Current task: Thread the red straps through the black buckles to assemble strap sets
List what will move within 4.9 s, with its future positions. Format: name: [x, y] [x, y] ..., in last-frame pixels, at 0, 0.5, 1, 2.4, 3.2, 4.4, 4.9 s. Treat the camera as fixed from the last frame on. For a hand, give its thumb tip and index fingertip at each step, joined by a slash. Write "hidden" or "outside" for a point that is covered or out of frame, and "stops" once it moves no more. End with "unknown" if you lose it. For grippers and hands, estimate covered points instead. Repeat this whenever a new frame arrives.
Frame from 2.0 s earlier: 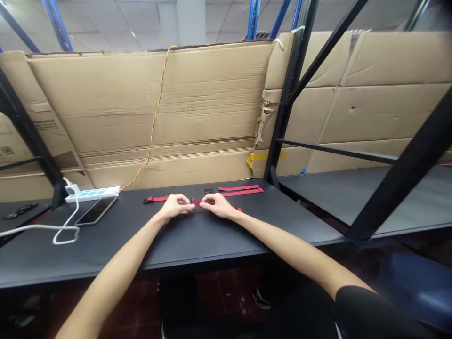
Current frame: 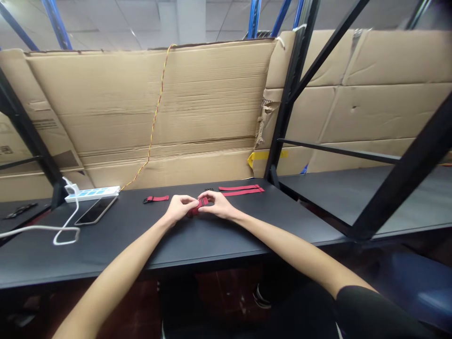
red strap with black buckles: [200, 204] [201, 205] [198, 205] [198, 207] [156, 204] stops
red strap: [244, 192] [244, 192] [244, 192] [244, 192] [243, 193] hidden [181, 216]
left hand: [199, 203]/[199, 204] [200, 204]/[200, 205] [198, 202]/[197, 203] [195, 212]/[196, 206] [153, 203]/[153, 204] unknown
right hand: [199, 211]/[198, 199] [199, 213]/[197, 203] [203, 201]/[200, 198] [206, 205]/[205, 202] [234, 196]/[235, 196] [218, 201]/[216, 203] [215, 208]/[213, 202]

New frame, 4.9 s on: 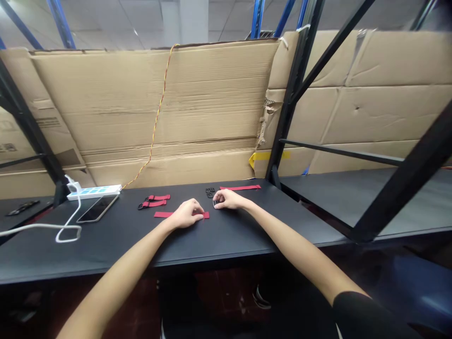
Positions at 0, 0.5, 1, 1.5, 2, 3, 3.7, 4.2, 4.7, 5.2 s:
red strap: [182, 215] [179, 213] [183, 211] [182, 212] [201, 206] [201, 205] [200, 202] [197, 201] [192, 216] [196, 203]
black slider buckle: [215, 201] [207, 204] [204, 205] [205, 205] [202, 203] [201, 205] [200, 202] stops
left hand: [203, 217]/[204, 215] [201, 207]/[202, 211] [203, 205]/[204, 206] [205, 210]/[204, 208] [202, 203]/[202, 202] [201, 205]/[199, 205] [202, 204]/[198, 200] [204, 208]/[201, 201] stops
right hand: [216, 208]/[214, 201] [210, 207]/[205, 202] [208, 210]/[203, 204] [207, 210]/[202, 205] [205, 205]/[201, 202] [201, 215]/[197, 206] [204, 207]/[199, 202] [205, 204]/[208, 198] stops

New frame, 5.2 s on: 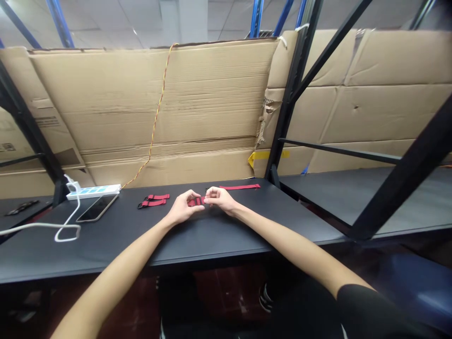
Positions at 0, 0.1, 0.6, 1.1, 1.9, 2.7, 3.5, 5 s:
red strap: [195, 202] [195, 201] [193, 202] [209, 209] [197, 213] [197, 212] [201, 202] [199, 210]
black loop buckle: hidden hidden hidden [209, 195] [192, 205] [192, 201] [193, 203] [197, 207]
left hand: [204, 208]/[200, 200] [204, 209]/[200, 200] [203, 205]/[201, 197] [198, 210]/[202, 210] [193, 209]/[193, 206] [192, 206]/[191, 199] [194, 206]/[195, 205] [199, 205]/[199, 203]
right hand: [205, 202]/[208, 197] [205, 202]/[208, 197] [207, 199]/[209, 196] [222, 196]/[219, 193] [203, 213]/[194, 209] [204, 213]/[197, 208] [205, 205]/[204, 205] [201, 209]/[202, 212]

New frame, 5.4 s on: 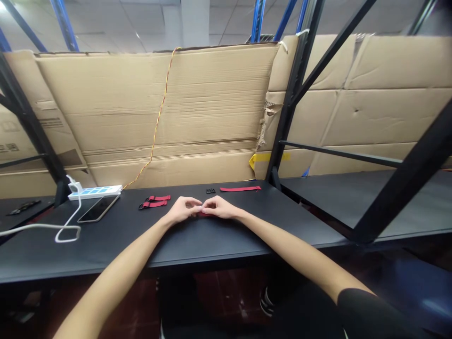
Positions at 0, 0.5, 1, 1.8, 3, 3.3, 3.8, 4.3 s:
red strap: [201, 212] [198, 208] [208, 207] [204, 204] [204, 206] [205, 206] [197, 205] [199, 202]
black slider buckle: hidden hidden [217, 202] [208, 202] [208, 206] [209, 206] hidden hidden
left hand: [203, 209]/[203, 207] [194, 205]/[197, 203] [192, 200]/[195, 196] [203, 205]/[202, 210] [204, 206]/[199, 203] [204, 206]/[200, 201] [200, 202]/[196, 198] [204, 205]/[201, 198]
right hand: [202, 212]/[202, 215] [203, 211]/[202, 209] [213, 210]/[212, 204] [201, 213]/[199, 204] [199, 216]/[198, 207] [199, 217]/[198, 208] [204, 202]/[198, 199] [204, 204]/[200, 201]

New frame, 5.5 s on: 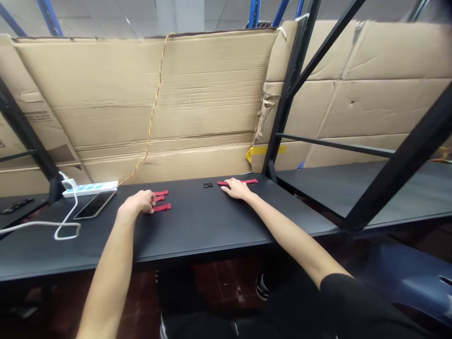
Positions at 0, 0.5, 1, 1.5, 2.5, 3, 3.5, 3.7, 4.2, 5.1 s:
red strap: [158, 208] [154, 202] [155, 199] stops
red strap: [237, 182] [237, 182] [220, 194] [189, 200] [173, 207] [173, 207] [178, 206] [177, 207] [198, 199] [197, 197]
black slider buckle: [210, 185] [210, 185] [210, 185] [211, 186] [204, 193] [198, 196] stops
left hand: [150, 212]/[152, 206] [148, 206]/[149, 204] [175, 195]/[174, 193] [196, 203]/[187, 207] [195, 206]/[195, 206] [196, 201]/[196, 203] [198, 197]/[198, 196] [201, 204]/[200, 202] [199, 200]/[199, 199] [203, 206]/[200, 199]
right hand: [222, 188]/[224, 184] [222, 189]/[224, 186] [209, 194]/[210, 195] [213, 190]/[210, 187] [205, 199]/[203, 195] [202, 200]/[196, 196] [203, 202]/[198, 198] [202, 204]/[198, 198] [201, 200]/[197, 197] [201, 202]/[202, 195]

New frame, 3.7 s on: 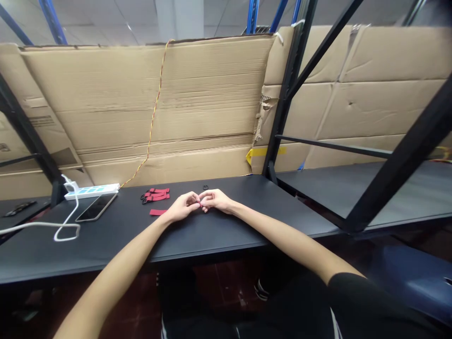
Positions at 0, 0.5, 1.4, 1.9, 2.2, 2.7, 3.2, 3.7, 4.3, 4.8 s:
red strap: [177, 208] [198, 201] [197, 199] [195, 199] [195, 197] [196, 201] [203, 205] [194, 208] stops
black loop buckle: [206, 186] [206, 186] [206, 186] [206, 186] [206, 186] [206, 186] [198, 195] [191, 202] [193, 203] [188, 199]
left hand: [202, 205]/[200, 204] [199, 202]/[200, 201] [203, 207]/[201, 200] [203, 207]/[201, 191] [200, 203]/[199, 194] [200, 203]/[199, 196] [196, 206]/[198, 204] [191, 205]/[190, 203] [192, 203]/[191, 201] [186, 200]/[189, 199]
right hand: [202, 206]/[198, 200] [201, 202]/[198, 198] [202, 204]/[202, 197] [203, 200]/[205, 193] [203, 199]/[205, 193] [207, 195]/[209, 192] [203, 196]/[202, 192] [198, 210]/[190, 210] [198, 209]/[193, 204] [202, 203]/[200, 202]

